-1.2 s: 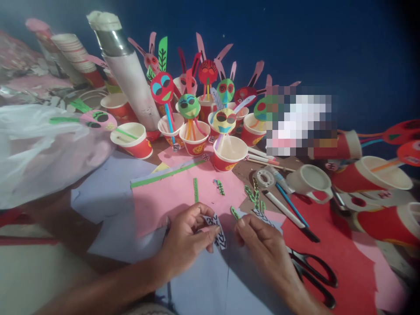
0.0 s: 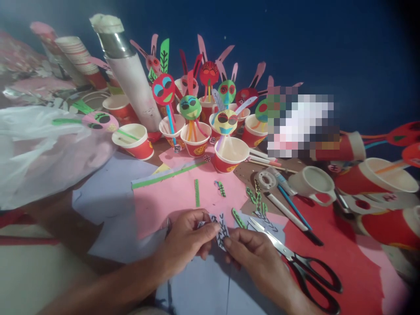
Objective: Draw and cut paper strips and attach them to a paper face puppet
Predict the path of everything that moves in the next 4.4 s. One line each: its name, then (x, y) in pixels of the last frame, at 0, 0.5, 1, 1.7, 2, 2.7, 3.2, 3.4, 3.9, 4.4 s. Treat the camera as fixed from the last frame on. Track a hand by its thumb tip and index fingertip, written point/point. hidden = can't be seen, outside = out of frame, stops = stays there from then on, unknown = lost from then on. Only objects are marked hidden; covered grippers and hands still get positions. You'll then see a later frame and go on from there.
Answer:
light blue paper strip with black leaf pattern: (224, 226) (227, 220) (223, 224) (226, 223) (226, 222) (227, 224) (229, 225) (229, 224) (231, 219) (233, 217)
left hand: (221, 222)/(212, 236) (215, 222)/(206, 231) (215, 226)/(206, 234) (217, 217)/(213, 236) (216, 222)/(211, 234) (212, 220)/(210, 224) (205, 205)/(209, 216) (214, 217)/(212, 221) (211, 216)/(207, 224) (213, 220)/(208, 224)
right hand: (223, 235)/(230, 260) (226, 232)/(223, 252) (219, 237)/(225, 265) (224, 235)/(233, 258) (224, 234)/(234, 256) (227, 235)/(242, 257) (229, 239)/(246, 258) (229, 238)/(244, 259) (229, 230)/(234, 252) (230, 230)/(233, 253)

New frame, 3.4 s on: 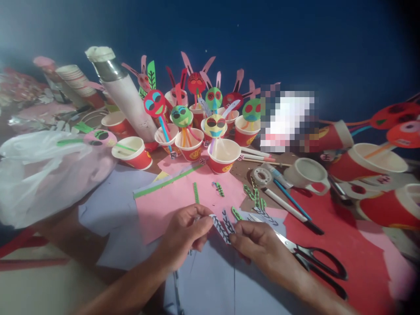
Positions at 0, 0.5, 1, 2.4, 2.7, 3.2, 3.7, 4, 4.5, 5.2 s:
light blue paper strip with black leaf pattern: (228, 221) (229, 216) (230, 214) (240, 215) (239, 207) (247, 203) (265, 203) (264, 204) (261, 205) (246, 214)
light blue paper strip with black leaf pattern: (221, 229) (218, 230) (219, 234) (215, 208) (226, 227) hidden hidden hidden hidden (231, 241)
narrow light blue patterned paper strip: hidden (200, 216) (202, 218) (191, 210) (208, 227) (216, 244) (217, 244) hidden hidden hidden
left hand: (212, 216)/(212, 221) (210, 216)/(206, 224) (212, 220)/(208, 224) (212, 210)/(203, 217) (230, 231)/(218, 234) (237, 249)/(231, 254) (235, 247)/(231, 253) (235, 248)/(232, 252) (234, 249)/(232, 255) (222, 250)/(233, 248)
right hand: (228, 235)/(245, 253) (226, 227)/(234, 248) (228, 227)/(234, 249) (235, 229)/(231, 236) (235, 220)/(232, 228) (254, 212)/(255, 225) (272, 209)/(267, 213) (271, 209)/(266, 213) (267, 208)/(264, 215) (237, 237)/(234, 245)

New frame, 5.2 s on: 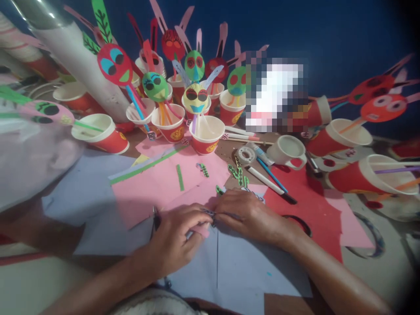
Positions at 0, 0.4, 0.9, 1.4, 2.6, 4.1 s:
light blue paper strip with black leaf pattern: (226, 192) (217, 198) (239, 168) hidden (200, 236) (200, 236)
light blue paper strip with black leaf pattern: (213, 218) (213, 215) (213, 215) (213, 215) (213, 214) (211, 233)
left hand: (203, 227)/(214, 224) (196, 220)/(210, 217) (197, 222)/(211, 217) (191, 196)/(197, 202) (204, 211)/(208, 211) (213, 243)/(210, 248)
right hand: (218, 214)/(216, 222) (225, 204)/(217, 206) (237, 179)/(238, 193) (208, 231)/(216, 245) (218, 205)/(224, 215) (213, 219)/(212, 227)

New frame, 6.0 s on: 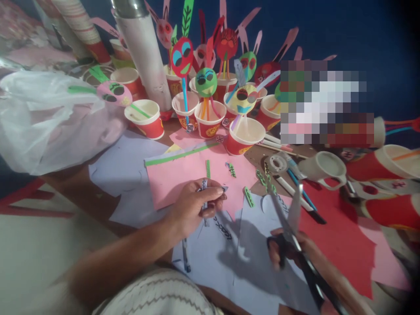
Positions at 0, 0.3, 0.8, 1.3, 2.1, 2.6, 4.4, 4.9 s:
black-handled scissors: (294, 243) (247, 223) (237, 217) (235, 216) (234, 215) (234, 215) (325, 242) (323, 240)
light blue paper strip with black leaf pattern: (223, 188) (223, 186) (227, 189) (226, 190) (226, 191) (226, 190) (233, 192) (240, 202)
narrow light blue patterned paper strip: (204, 196) (205, 198) (211, 207) (211, 208) (211, 208) (211, 208) (215, 199) (221, 203)
left hand: (225, 190)/(219, 194) (225, 188)/(220, 191) (229, 190)/(223, 192) (230, 192)/(224, 195) (230, 191)/(225, 196) (229, 191)/(225, 195) (236, 201)/(232, 210) (241, 208)/(236, 217)
right hand: (295, 295)/(274, 240) (255, 260)/(245, 231) (242, 253)/(236, 230) (238, 247)/(235, 231) (243, 247)/(235, 230) (241, 244)/(235, 230) (330, 267)/(330, 244) (292, 225)/(281, 219)

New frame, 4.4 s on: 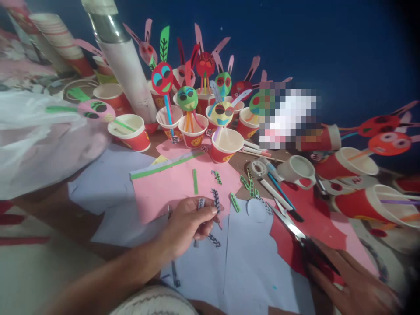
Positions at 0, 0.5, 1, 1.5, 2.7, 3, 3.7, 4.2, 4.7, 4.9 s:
light blue paper strip with black leaf pattern: (214, 240) (214, 240) (214, 240) (214, 240) (217, 196) (217, 196) (217, 198) stops
light blue paper strip with black leaf pattern: (216, 200) (224, 209) (226, 203) (218, 202) (228, 203) (226, 202) stops
narrow light blue patterned paper strip: (200, 208) (206, 212) (193, 208) (184, 209) hidden hidden hidden hidden hidden hidden
left hand: (220, 209)/(216, 218) (225, 215)/(220, 225) (209, 208)/(213, 204) (200, 208)/(205, 212) (209, 218)/(221, 216) stops
right hand: (311, 263)/(310, 241) (270, 227)/(262, 223) (230, 198)/(231, 207) (231, 200)/(227, 200) (233, 205)/(236, 214) (231, 203)/(232, 208) (239, 213)/(230, 208) (233, 217)/(225, 212) stops

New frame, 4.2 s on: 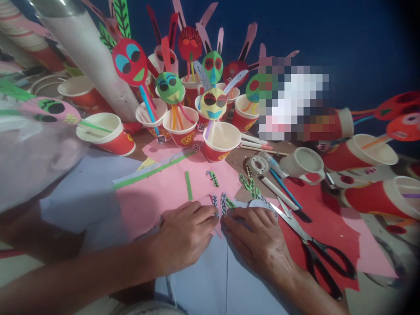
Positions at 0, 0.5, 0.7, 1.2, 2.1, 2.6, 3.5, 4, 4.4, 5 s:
left hand: (210, 228)/(219, 224) (210, 228)/(219, 223) (208, 227)/(219, 223) (208, 228)/(218, 222) (173, 251)/(185, 242) unknown
right hand: (232, 226)/(223, 220) (231, 226)/(223, 222) (231, 226)/(223, 222) (242, 228)/(230, 223) (238, 231)/(232, 225) (234, 232)/(228, 226) (228, 226)/(226, 229) (229, 226)/(226, 229) (233, 228)/(228, 226) (244, 211)/(239, 211)

